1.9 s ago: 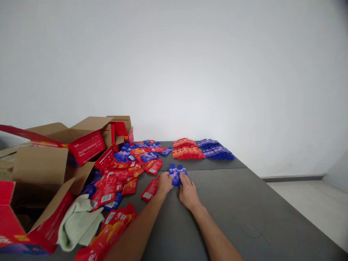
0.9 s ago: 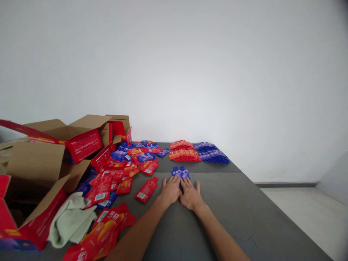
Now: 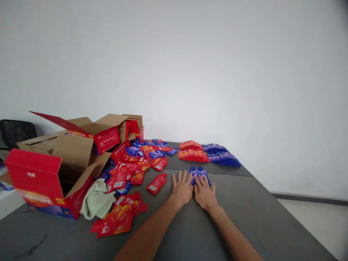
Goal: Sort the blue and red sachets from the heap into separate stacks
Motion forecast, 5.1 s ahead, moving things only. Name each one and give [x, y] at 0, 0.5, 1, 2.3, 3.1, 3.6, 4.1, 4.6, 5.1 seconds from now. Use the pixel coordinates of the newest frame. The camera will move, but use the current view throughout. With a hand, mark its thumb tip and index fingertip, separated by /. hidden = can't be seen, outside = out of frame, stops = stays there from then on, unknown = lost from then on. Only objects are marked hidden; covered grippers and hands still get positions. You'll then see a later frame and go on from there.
blue sachet: hidden hidden hidden hidden [137, 171] [169, 173] [172, 171] [177, 177] [179, 184]
bunch of red sachets: [120, 178] [120, 178] [123, 175] [138, 172] stops
left hand: [192, 187]/[192, 175] [160, 186]/[161, 175] [134, 178]/[125, 167] [130, 187]/[126, 178] [132, 176]/[135, 169] [162, 176]/[164, 175] [170, 174]/[172, 177] [180, 186]/[178, 182] [180, 194]/[178, 190]
right hand: [196, 186]/[196, 178] [163, 187]/[162, 179] [145, 189]/[145, 179] [147, 187]/[147, 178] [146, 187]/[144, 181] [169, 179]/[168, 174] [171, 185]/[170, 174] [182, 175]/[180, 181] [187, 172]/[188, 182]

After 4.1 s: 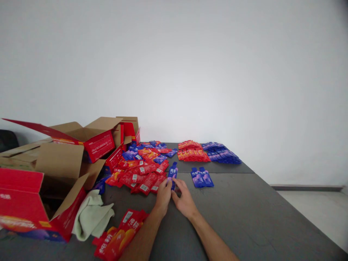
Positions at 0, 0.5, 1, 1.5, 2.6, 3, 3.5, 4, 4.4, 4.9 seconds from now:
blue sachet: [173, 175] [179, 180] [182, 188] [185, 187] [192, 174] stops
left hand: [172, 179]/[174, 181] [184, 191]/[181, 186] [184, 200]/[182, 196] [184, 197]/[182, 191] [199, 185]/[198, 177] [202, 186]/[199, 176] [182, 175]/[180, 168] [163, 163]/[164, 158] [161, 159]/[161, 157] [160, 158]/[159, 154]
right hand: [174, 191]/[172, 179] [185, 179]/[184, 185] [191, 176]/[192, 186] [198, 174]/[193, 177] [204, 186]/[201, 178] [204, 186]/[202, 178] [185, 177]/[183, 171] [169, 164]/[166, 161] [170, 157]/[169, 154] unknown

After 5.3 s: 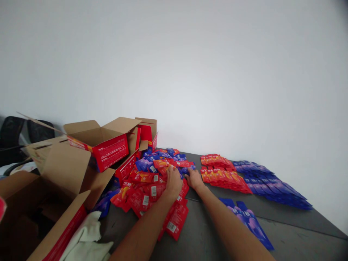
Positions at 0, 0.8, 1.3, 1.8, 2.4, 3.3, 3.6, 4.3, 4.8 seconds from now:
blue sachet: [189, 170] [186, 174] [197, 206] [214, 250] [227, 253] outside [225, 249] [230, 226] [233, 224]
blue sachet: [182, 173] [179, 177] [188, 205] [201, 233] [198, 231] stops
red sachet: [177, 220] [177, 220] [153, 232] [156, 233] stops
left hand: [178, 178]/[178, 171] [176, 180]/[180, 175] [182, 205]/[187, 203] [202, 216]/[207, 231] [221, 260]/[214, 250] [217, 243]/[210, 246] [225, 252]/[209, 222] [226, 238]/[229, 222] [240, 241]/[236, 225]
right hand: [187, 175]/[187, 170] [192, 178]/[187, 176] [204, 203]/[199, 203] [219, 249]/[209, 244] [235, 241]/[229, 231] [224, 248]/[222, 249] [236, 239]/[230, 233] [250, 246]/[241, 224] [255, 247]/[245, 226]

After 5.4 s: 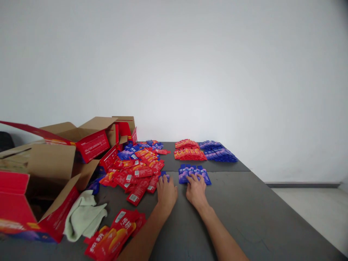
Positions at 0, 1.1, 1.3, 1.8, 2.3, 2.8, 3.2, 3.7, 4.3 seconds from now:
blue sachet: [165, 179] [174, 186] [175, 187] [176, 184] [169, 178] [173, 173] [177, 174] stops
left hand: [175, 187]/[172, 179] [175, 180]/[175, 182] [176, 181]/[176, 184] [175, 183]/[173, 178] unknown
right hand: [190, 185]/[186, 177] [181, 179]/[180, 181] [182, 179]/[182, 185] [181, 180]/[181, 186] [174, 193]/[173, 180] [186, 186]/[183, 176] [191, 186]/[191, 176] [191, 183]/[191, 175] [184, 181]/[182, 173]

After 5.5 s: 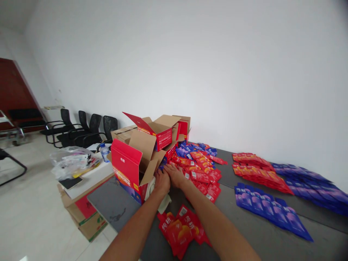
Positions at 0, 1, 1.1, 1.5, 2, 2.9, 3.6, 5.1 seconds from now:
blue sachet: [163, 164] [173, 169] [173, 169] [173, 168] [174, 170] [173, 170] [206, 172] [260, 219]
blue sachet: hidden hidden hidden hidden [170, 172] [170, 172] [209, 180] [259, 221]
left hand: [165, 174]/[164, 168] [175, 179]/[173, 168] [176, 178]/[175, 170] [174, 175]/[176, 176] [175, 178]/[177, 174] [177, 179]/[176, 176] [200, 184]/[203, 171] [252, 208]/[245, 206]
right hand: [169, 179]/[164, 167] [180, 185]/[176, 177] [180, 185]/[176, 178] [182, 187]/[177, 177] [182, 188]/[177, 177] [183, 190]/[179, 181] [203, 180]/[201, 171] [264, 212]/[267, 227]

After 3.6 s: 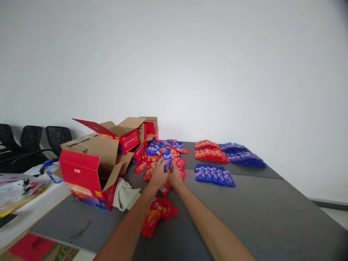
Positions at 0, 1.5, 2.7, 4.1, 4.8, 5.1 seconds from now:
blue sachet: [167, 161] [202, 182] [212, 175] [223, 174] [226, 175] [226, 175]
blue sachet: [166, 166] [195, 181] [195, 181] [193, 177] [202, 175] [206, 174]
left hand: [164, 173]/[166, 162] [200, 178]/[197, 178] [207, 179]/[205, 174] [192, 187]/[188, 179] [193, 177]/[194, 176] [201, 184]/[199, 182]
right hand: [167, 169]/[166, 162] [206, 177]/[208, 186] [210, 182]/[215, 176] [217, 179]/[219, 174] [203, 177]/[203, 183] [207, 176]/[208, 183]

